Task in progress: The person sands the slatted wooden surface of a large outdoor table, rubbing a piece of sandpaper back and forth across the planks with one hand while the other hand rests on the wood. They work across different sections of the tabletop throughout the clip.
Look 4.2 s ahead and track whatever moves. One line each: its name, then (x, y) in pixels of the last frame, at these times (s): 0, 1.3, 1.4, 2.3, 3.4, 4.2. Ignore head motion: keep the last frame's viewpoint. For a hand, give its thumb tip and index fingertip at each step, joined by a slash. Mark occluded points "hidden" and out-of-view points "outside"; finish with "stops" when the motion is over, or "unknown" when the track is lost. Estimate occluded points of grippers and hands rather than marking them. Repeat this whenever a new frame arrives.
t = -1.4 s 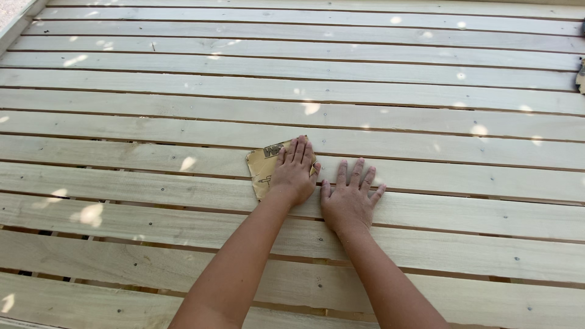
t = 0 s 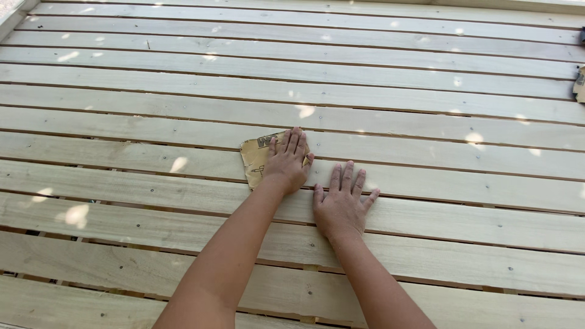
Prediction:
tan sandpaper sheet with black print: (271, 160) (262, 170) (265, 155) (252, 205) (265, 153) (263, 167)
left hand: (313, 154)/(303, 130) (302, 165)/(291, 142) (305, 147)/(293, 125) (293, 202)/(285, 174) (302, 147)/(292, 125) (300, 163)/(293, 139)
right hand: (319, 186)/(341, 164) (309, 178)/(316, 153) (305, 173)/(313, 147) (300, 182)/(325, 159) stops

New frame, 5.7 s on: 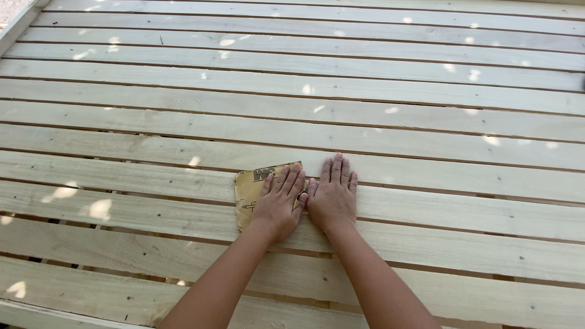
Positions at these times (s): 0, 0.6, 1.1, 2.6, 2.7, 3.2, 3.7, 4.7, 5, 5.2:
tan sandpaper sheet with black print: (268, 197) (274, 171) (267, 146) (252, 155) (248, 181) (248, 163) (250, 169) (244, 190) (237, 155) (238, 166)
left hand: (305, 195)/(302, 169) (310, 170)/(305, 146) (304, 139)/(297, 118) (289, 148)/(281, 125) (286, 178)/(280, 153) (285, 151)/(278, 129) (282, 180)/(267, 148) (283, 187)/(277, 158) (274, 148)/(265, 125) (274, 157)/(265, 132)
right hand: (312, 179)/(331, 158) (312, 177)/(331, 156) (313, 180)/(333, 157) (306, 175)/(329, 153) (306, 174)/(329, 152) (287, 170)/(310, 147) stops

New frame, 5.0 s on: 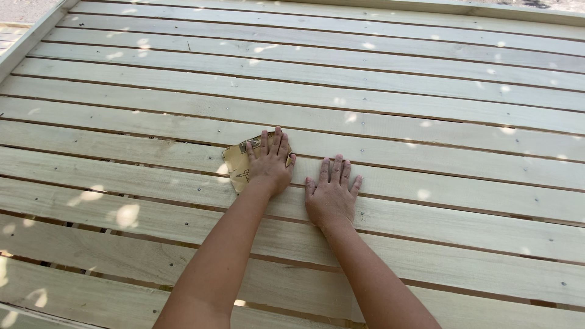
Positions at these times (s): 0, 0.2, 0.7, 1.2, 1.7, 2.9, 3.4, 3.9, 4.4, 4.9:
tan sandpaper sheet with black print: (255, 163) (256, 174) (246, 170) (213, 174) (211, 173) (216, 204) (213, 200) (214, 196) (215, 196) (216, 189)
left hand: (294, 157)/(285, 134) (294, 166)/(285, 141) (281, 161)/(273, 136) (253, 158)/(238, 136) (249, 162)/(236, 140) (255, 197)/(249, 170) (256, 193)/(248, 166) (255, 192)/(247, 166) (256, 190)/(247, 164) (255, 183)/(246, 157)
right hand: (310, 178)/(330, 158) (311, 179)/(330, 158) (293, 175)/(313, 148) (298, 174)/(315, 149) (295, 170)/(316, 147) stops

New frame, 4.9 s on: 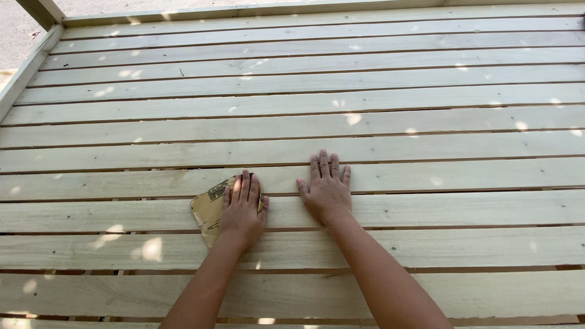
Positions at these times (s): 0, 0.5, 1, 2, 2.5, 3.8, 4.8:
tan sandpaper sheet with black print: (227, 209) (231, 217) (231, 217) (239, 210) (241, 209) (237, 196) (236, 200)
left hand: (265, 197)/(252, 173) (270, 203)/(258, 178) (271, 203)/(258, 178) (278, 199)/(264, 174) (281, 196)/(269, 171) (279, 184)/(260, 161) (276, 186)/(260, 163)

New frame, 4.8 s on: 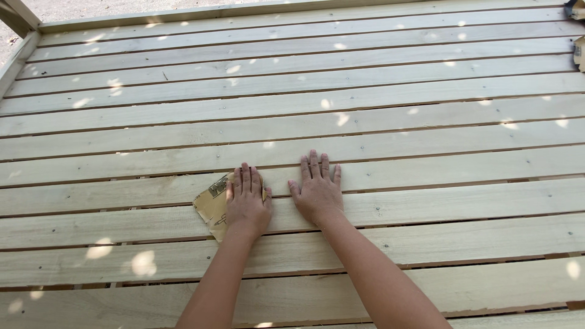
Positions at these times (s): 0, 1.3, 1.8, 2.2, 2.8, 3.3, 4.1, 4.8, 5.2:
tan sandpaper sheet with black print: (228, 203) (229, 196) (212, 199) (215, 206) (219, 196) (220, 196) (229, 216) (223, 197) (222, 199)
left hand: (268, 187)/(251, 164) (267, 183)/(252, 159) (248, 181)/(230, 160) (253, 193)/(239, 170) (255, 183)/(239, 161) (256, 178)/(239, 157) (267, 201)/(252, 176) (260, 183)/(244, 162) (260, 188)/(249, 166)

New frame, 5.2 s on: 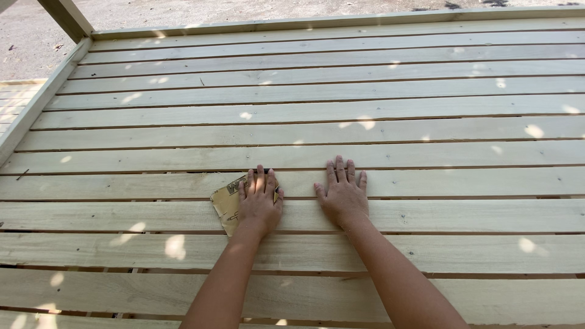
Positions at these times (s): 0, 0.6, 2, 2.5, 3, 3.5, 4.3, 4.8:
tan sandpaper sheet with black print: (244, 201) (234, 195) (258, 214) (266, 218) (253, 205) (245, 207) (217, 203) (231, 201)
left hand: (281, 193)/(271, 171) (269, 178)/(257, 157) (295, 202)/(288, 179) (301, 210)/(290, 184) (293, 196)/(280, 173) (283, 199)/(272, 177) (244, 171)/(219, 162) (254, 169)/(234, 162)
right hand: (317, 183)/(331, 160) (317, 184)/(331, 161) (364, 206)/(374, 181) stops

